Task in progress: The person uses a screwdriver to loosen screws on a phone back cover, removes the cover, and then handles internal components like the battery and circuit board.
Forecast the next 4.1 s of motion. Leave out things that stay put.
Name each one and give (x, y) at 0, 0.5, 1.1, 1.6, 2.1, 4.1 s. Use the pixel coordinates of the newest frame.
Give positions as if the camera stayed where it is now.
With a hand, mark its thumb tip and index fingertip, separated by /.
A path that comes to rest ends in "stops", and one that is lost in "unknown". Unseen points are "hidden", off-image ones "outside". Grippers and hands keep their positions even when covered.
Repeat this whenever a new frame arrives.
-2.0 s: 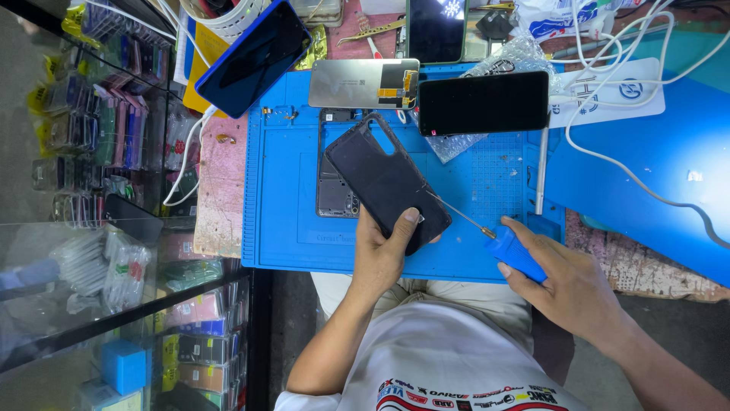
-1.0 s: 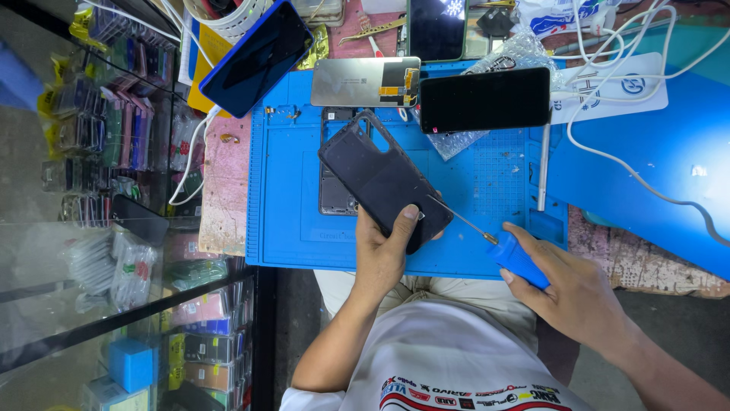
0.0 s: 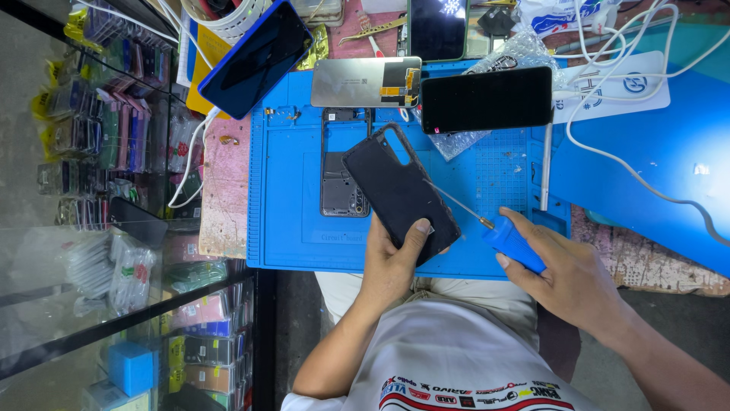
dark phone back cover: (400, 194) (412, 200) (420, 197) (386, 177) (385, 183) (454, 190)
blue electric screwdriver tool: (512, 244) (512, 231) (526, 238) (525, 263) (533, 244) hidden
left hand: (424, 222)/(413, 196) (434, 228)/(425, 203) (441, 229)/(435, 208) (414, 204)/(402, 182) (411, 216)/(398, 188) (439, 242)/(441, 239)
right hand: (496, 263)/(502, 210) (499, 248)/(505, 197) (510, 255)/(520, 203) (512, 282)/(518, 229) (519, 261)/(528, 209) unknown

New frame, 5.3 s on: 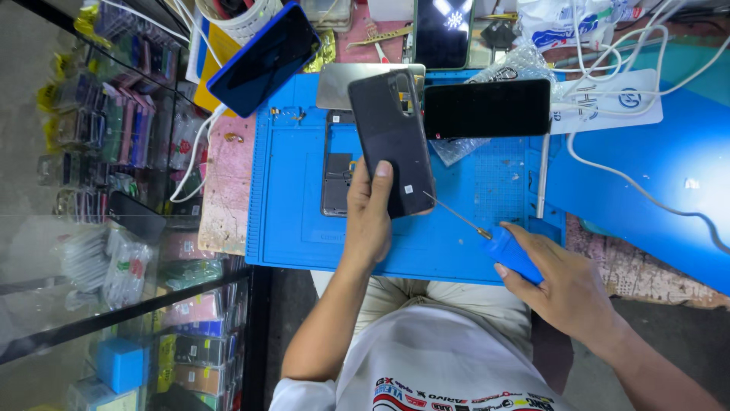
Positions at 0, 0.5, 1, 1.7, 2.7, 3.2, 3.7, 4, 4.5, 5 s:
dark phone back cover: (392, 143) (393, 158) (390, 160) (384, 164) (420, 182) (422, 189) (411, 207) (411, 208) (413, 213) (415, 215)
blue electric screwdriver tool: (511, 255) (518, 252) (516, 253) (519, 262) (522, 241) (521, 237) (515, 254) (516, 251) (516, 247) (518, 243)
left hand: (384, 164)/(393, 146) (402, 188)/(393, 155) (404, 194)/(390, 161) (403, 199)/(391, 170) (429, 218)/(417, 183) (433, 226)/(422, 192) (420, 225)/(422, 165) (414, 206)/(423, 171) (415, 210)/(425, 175) (419, 213)/(426, 179)
right hand: (503, 271)/(512, 225) (503, 269)/(514, 223) (502, 271)/(512, 225) (506, 275)/(515, 228) (507, 257)/(520, 212) (505, 254)/(518, 209) (502, 271)/(511, 224) (504, 269)/(514, 222) (503, 265)/(514, 218) (503, 261)/(515, 215)

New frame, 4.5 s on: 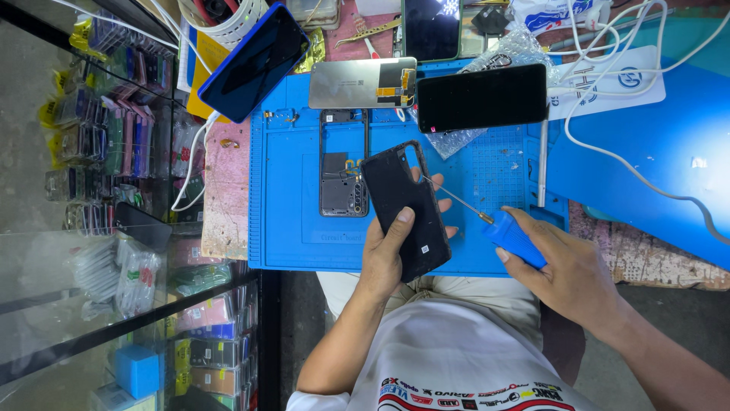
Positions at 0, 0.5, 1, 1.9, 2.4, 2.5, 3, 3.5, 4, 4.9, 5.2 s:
dark phone back cover: (406, 211) (408, 213) (416, 220) (415, 222) (415, 223) (415, 224) (411, 231) (409, 244) (405, 202) (356, 191) (356, 189)
blue electric screwdriver tool: (513, 240) (515, 236) (518, 226) (524, 231) (526, 230) (526, 229) (526, 228) (549, 217) (491, 217) (517, 255) (518, 254)
left hand: (407, 208)/(416, 172) (411, 211)/(418, 176) (419, 217)/(430, 184) (416, 218)/(427, 185) (418, 219)/(427, 186) (419, 221)/(428, 188) (413, 226)/(429, 196) (407, 246)/(431, 214) (424, 243)/(447, 199) (385, 179)/(416, 166) (381, 180)/(414, 168)
right hand: (501, 258)/(510, 210) (501, 254)/(510, 207) (504, 244)/(514, 197) (510, 250)/(518, 203) (510, 250)/(518, 203) (511, 248)/(520, 201) (513, 247)/(521, 202) (524, 240)/(525, 196) (494, 214)/(471, 191) (504, 275)/(503, 227) (505, 273)/(506, 227)

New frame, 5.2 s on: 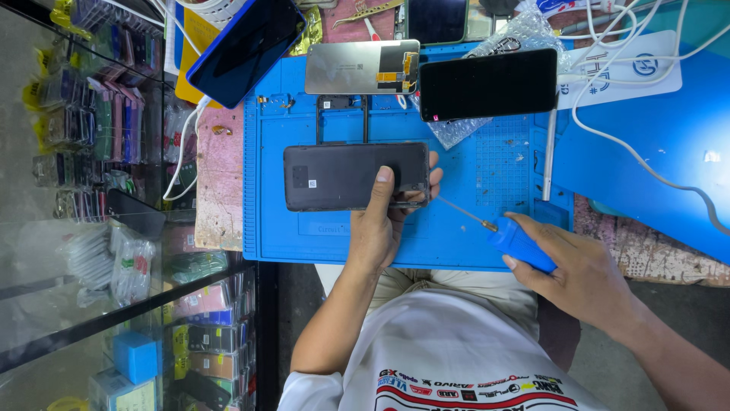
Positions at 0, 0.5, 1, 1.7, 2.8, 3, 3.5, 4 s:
dark phone back cover: (356, 176) (352, 185) (356, 193) (359, 202) (359, 210) (358, 210) (361, 157) (360, 157)
blue electric screwdriver tool: (522, 245) (518, 244) (518, 241) (518, 241) (522, 237) (532, 227) (520, 237) (517, 236)
left hand: (383, 167)/(417, 155) (383, 174)/(417, 158) (387, 181)/(419, 163) (394, 190)/(422, 171) (393, 200)/(421, 182) (398, 207)/(419, 190) (411, 191)/(426, 186) (409, 197)/(419, 200)
right hand: (508, 264)/(510, 217) (505, 263)/(507, 216) (504, 261)/(508, 215) (504, 259)/(510, 213) (508, 255)/(514, 209) (513, 247)/(524, 200) (505, 255)/(509, 209) (502, 255)/(506, 210)

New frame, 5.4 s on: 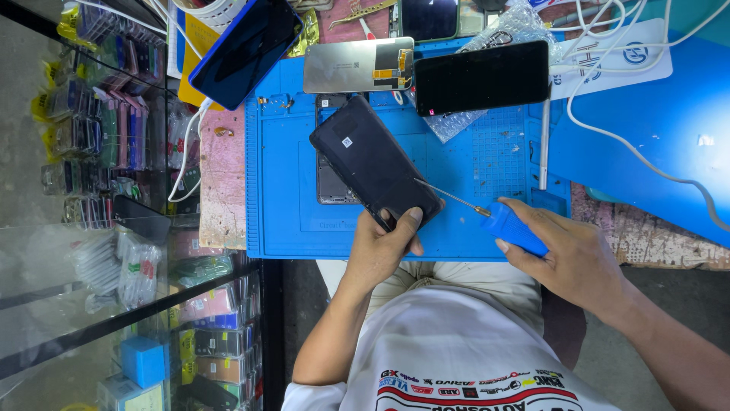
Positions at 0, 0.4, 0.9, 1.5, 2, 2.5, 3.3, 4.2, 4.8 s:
dark phone back cover: (375, 166) (394, 176) (417, 232) (425, 190) stops
blue electric screwdriver tool: (516, 229) (518, 229) (533, 211) (525, 269) (485, 306) (440, 293) (533, 300) (569, 243) (571, 243)
left hand: (418, 209)/(431, 214) (431, 224)/(437, 235) (435, 280)/(433, 286) (423, 234)/(413, 215) (387, 249)/(391, 245) (321, 258)/(326, 252) (397, 287)/(391, 280) (423, 202)/(395, 157) outside
right hand: (500, 250)/(503, 204) (503, 248)/(507, 201) (515, 230)/(527, 186) (513, 288)/(519, 239) (476, 324)/(485, 277) (444, 315)/(445, 266) (543, 331)/(525, 273) (555, 256)/(569, 211) (564, 258)/(566, 213)

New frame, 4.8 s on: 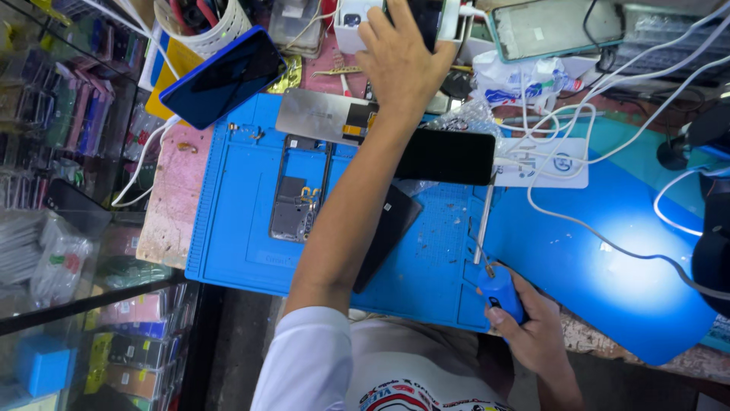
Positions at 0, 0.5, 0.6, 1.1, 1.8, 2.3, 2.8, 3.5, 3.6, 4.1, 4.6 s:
dark phone back cover: (382, 234) (382, 234) (382, 234) (382, 223) (391, 238) (380, 246) (378, 253) (363, 241) (360, 230) (355, 217) (307, 196)
blue electric screwdriver tool: (500, 295) (521, 286) (522, 286) (519, 280) (556, 326) hidden hidden (680, 362) (639, 407) (432, 282) (465, 297)
left hand: (446, 30)/outside (307, 99)/(267, 43) (270, 96)/(222, 47) (397, 263)/(370, 196) (394, 241)/(386, 224) (388, 238)/(387, 226) (388, 240)/(389, 227) (356, 231)/(369, 209) (345, 220)/(371, 201) (362, 234)/(381, 192) (343, 217)/(344, 176)
right hand: (493, 307)/(498, 267) (512, 289)/(513, 261) (513, 287)/(512, 263) (511, 285)/(513, 256) (547, 333)/(573, 287) (635, 315)/(653, 278) unknown

